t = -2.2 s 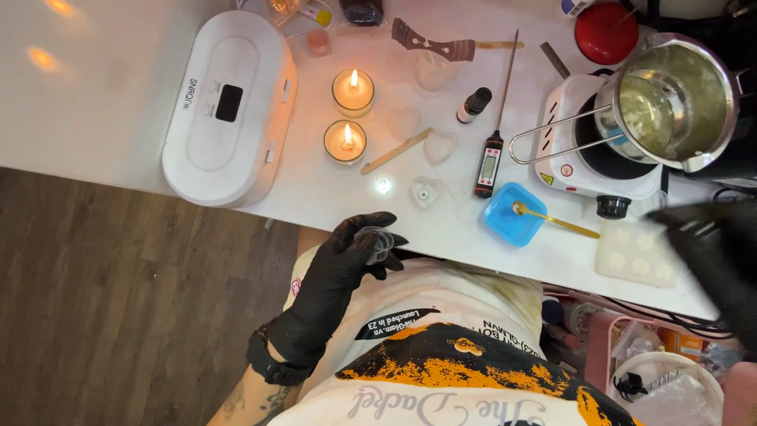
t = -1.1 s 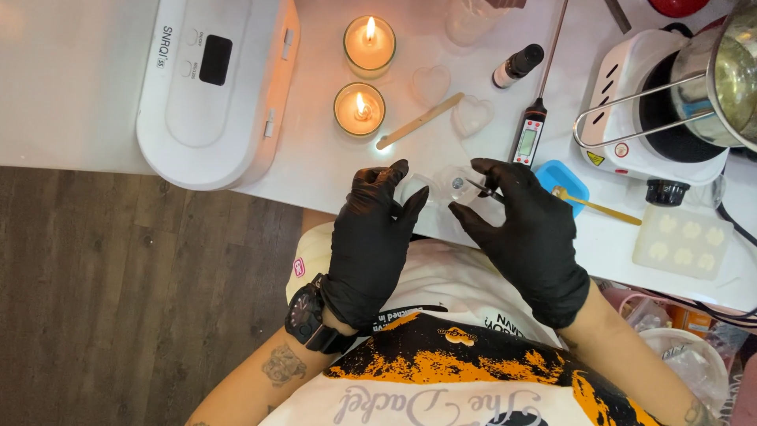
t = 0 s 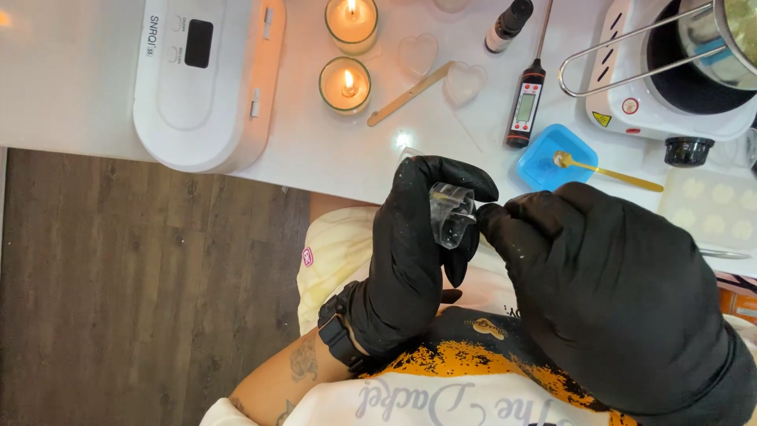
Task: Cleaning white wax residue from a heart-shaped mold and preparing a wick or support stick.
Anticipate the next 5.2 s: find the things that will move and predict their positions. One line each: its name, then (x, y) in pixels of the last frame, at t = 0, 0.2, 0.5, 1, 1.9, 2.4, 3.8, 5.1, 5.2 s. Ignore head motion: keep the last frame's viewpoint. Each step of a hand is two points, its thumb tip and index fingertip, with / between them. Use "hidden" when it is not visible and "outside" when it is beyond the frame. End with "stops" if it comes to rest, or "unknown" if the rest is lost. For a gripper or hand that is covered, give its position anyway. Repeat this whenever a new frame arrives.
clear heart-shaped mold: (451, 215) (434, 211) (426, 217) (428, 191) (466, 178) (480, 188) (433, 188) (330, 204) (323, 201)
metal tweezers: (468, 217) (459, 221) (445, 227) (437, 190) (473, 186) hidden outside (535, 211) (456, 181)
small round metal wick tab: hidden hidden (433, 223) (430, 181) hidden hidden hidden outside outside
left hand: (423, 178)/(480, 195) (462, 188)/(475, 185) (424, 174)/(457, 186) (429, 158)/(446, 164) (478, 158)/(496, 151) (480, 149)/(516, 161) (417, 157)/(453, 178) (337, 205)/(344, 164) (334, 205)/(333, 167)
right hand: (537, 270)/(501, 208) (499, 277)/(488, 228) (472, 280)/(480, 240) (459, 221)/(466, 211) (499, 221)/(483, 160) (516, 229)/(502, 178) outside (500, 225)/(515, 182) (434, 212)/(449, 151)

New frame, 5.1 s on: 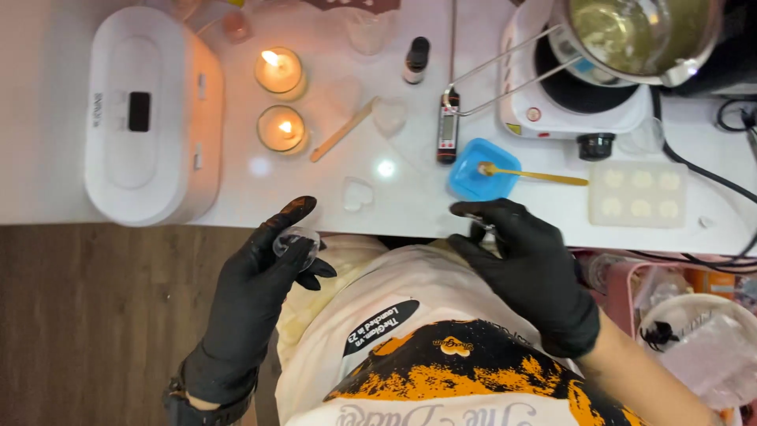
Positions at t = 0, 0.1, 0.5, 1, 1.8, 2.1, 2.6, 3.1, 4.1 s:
clear heart-shaped mold: (358, 193) (358, 193) (390, 200) (393, 192) stops
clear heart-shaped mold: (296, 245) (291, 243) (328, 220) (374, 193) (366, 192) stops
metal tweezers: (483, 226) (408, 209) (399, 181) (484, 182) (420, 150) (443, 159) (410, 151) (427, 148) (540, 213)
thin white wick: hidden hidden (412, 158) (412, 158) (412, 158) (412, 158) hidden hidden (516, 220)
left hand: (302, 246)/(307, 207) (301, 245)/(299, 210) (344, 218)/(339, 194) (364, 188)/(360, 150) (368, 231)/(346, 188) (385, 228)/(346, 167) (400, 213)/(361, 163) (394, 203)/(358, 155) (437, 171)/(393, 136)
right hand: (455, 243)/(461, 203) (394, 239)/(396, 184) (391, 210)/(402, 176) (478, 191)/(482, 167) (430, 166)/(444, 162) (441, 177)/(454, 161) (417, 166)/(430, 158) (430, 171)/(445, 156) (520, 237)/(526, 218)

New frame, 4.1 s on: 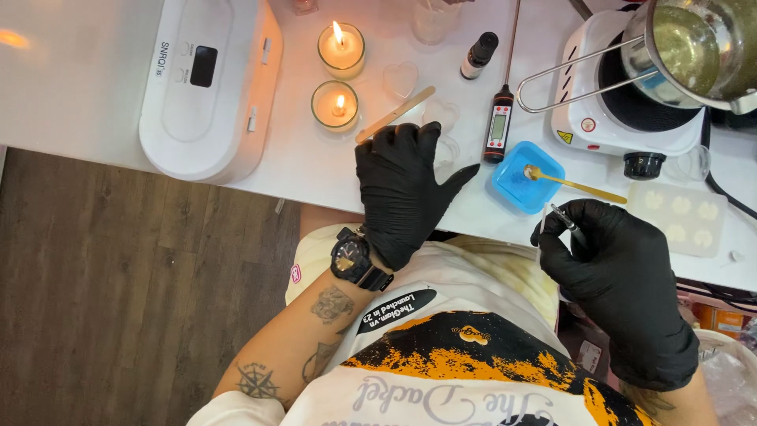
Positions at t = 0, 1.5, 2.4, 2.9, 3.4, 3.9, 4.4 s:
clear heart-shaped mold: (446, 151) (452, 144) (439, 156) (439, 156) (439, 156) (421, 163) (436, 177)
metal tweezers: (568, 222) (593, 233) (588, 237) (587, 232) (553, 257) (554, 263) (574, 259)
thin white wick: (542, 227) (548, 225) (541, 228) (517, 238) (494, 247) (499, 251) (513, 252)
left hand: (470, 168)/(433, 127) (451, 182)/(449, 146) (442, 179)/(430, 167) (404, 203)/(379, 157) (415, 176)/(395, 139) (424, 184)/(420, 172) (441, 202)/(438, 174)
right hand: (544, 244)/(552, 226) (558, 250)/(558, 242) (553, 252)/(554, 244) (549, 249)/(552, 240) (523, 262)/(529, 246) (521, 269)/(524, 254) (535, 265)/(540, 242)

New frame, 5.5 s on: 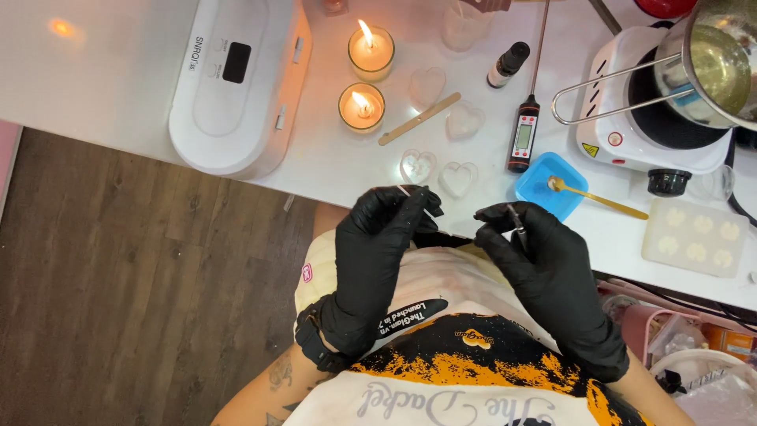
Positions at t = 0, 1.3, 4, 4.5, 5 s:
metal tweezers: (518, 227) outside hidden hidden outside
thin white wick: (416, 204) (419, 215) (438, 220) (442, 225) (408, 205)
left hand: (418, 205)/(420, 198) (402, 224)/(400, 220) (409, 227)/(410, 221) (419, 230)/(420, 221) (398, 208)/(399, 210)
right hand: (490, 238)/(489, 220) outside unknown

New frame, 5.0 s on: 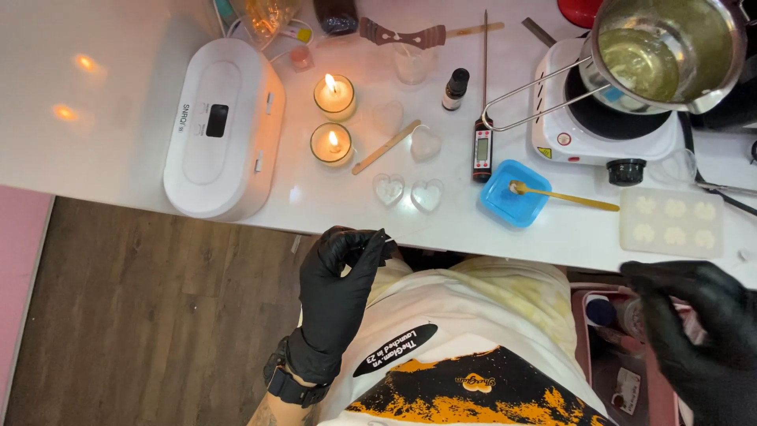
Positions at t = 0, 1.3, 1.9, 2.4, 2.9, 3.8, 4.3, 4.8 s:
thin white wick: (389, 240) (400, 240) (403, 240) (389, 232) (420, 241) (412, 226) (411, 218) (399, 217)
left hand: (380, 243)/(382, 245) (388, 254)/(388, 239) (390, 252)/(392, 238) (382, 242)/(382, 234) (411, 255)/(408, 237) (401, 240)/(399, 220) (401, 233)/(403, 214) (387, 232)/(389, 212)
right hand: (636, 296)/(626, 267) outside (555, 237)/(555, 216) (576, 253)/(571, 234) (444, 248)/(438, 228) unknown

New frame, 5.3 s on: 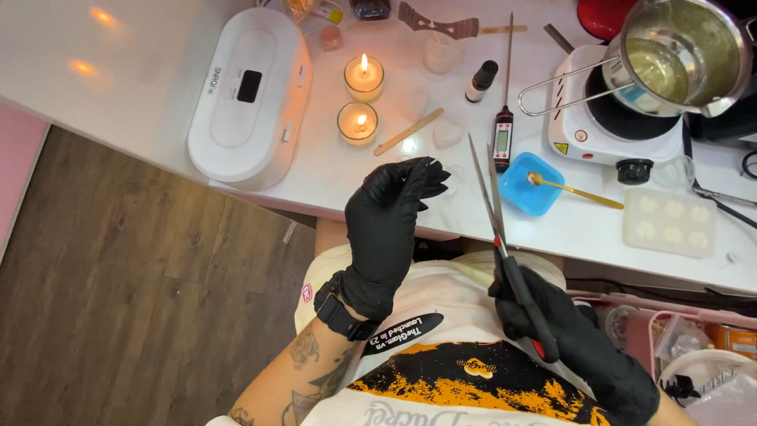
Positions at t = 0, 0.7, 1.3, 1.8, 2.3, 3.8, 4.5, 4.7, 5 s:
thin white wick: (434, 162) (460, 177) (463, 183) (464, 185) (438, 179) hidden (457, 213) (456, 183) (433, 182)
black and red scissors: (499, 243) (474, 223) (475, 227) (471, 232) (490, 244) hidden hidden hidden hidden
left hand: (423, 176)/(427, 166) (444, 187)/(452, 178) (452, 188)/(458, 188) (452, 190)/(457, 188) (426, 187)/(433, 180) (405, 216)/(404, 204) (435, 231)/(435, 213) (415, 215)/(398, 173) (416, 205)/(396, 155)
right hand: (522, 274)/(499, 284) (481, 270)/(475, 277) (481, 277)/(483, 293) (479, 285)/(475, 292) (502, 289)/(495, 297) unknown

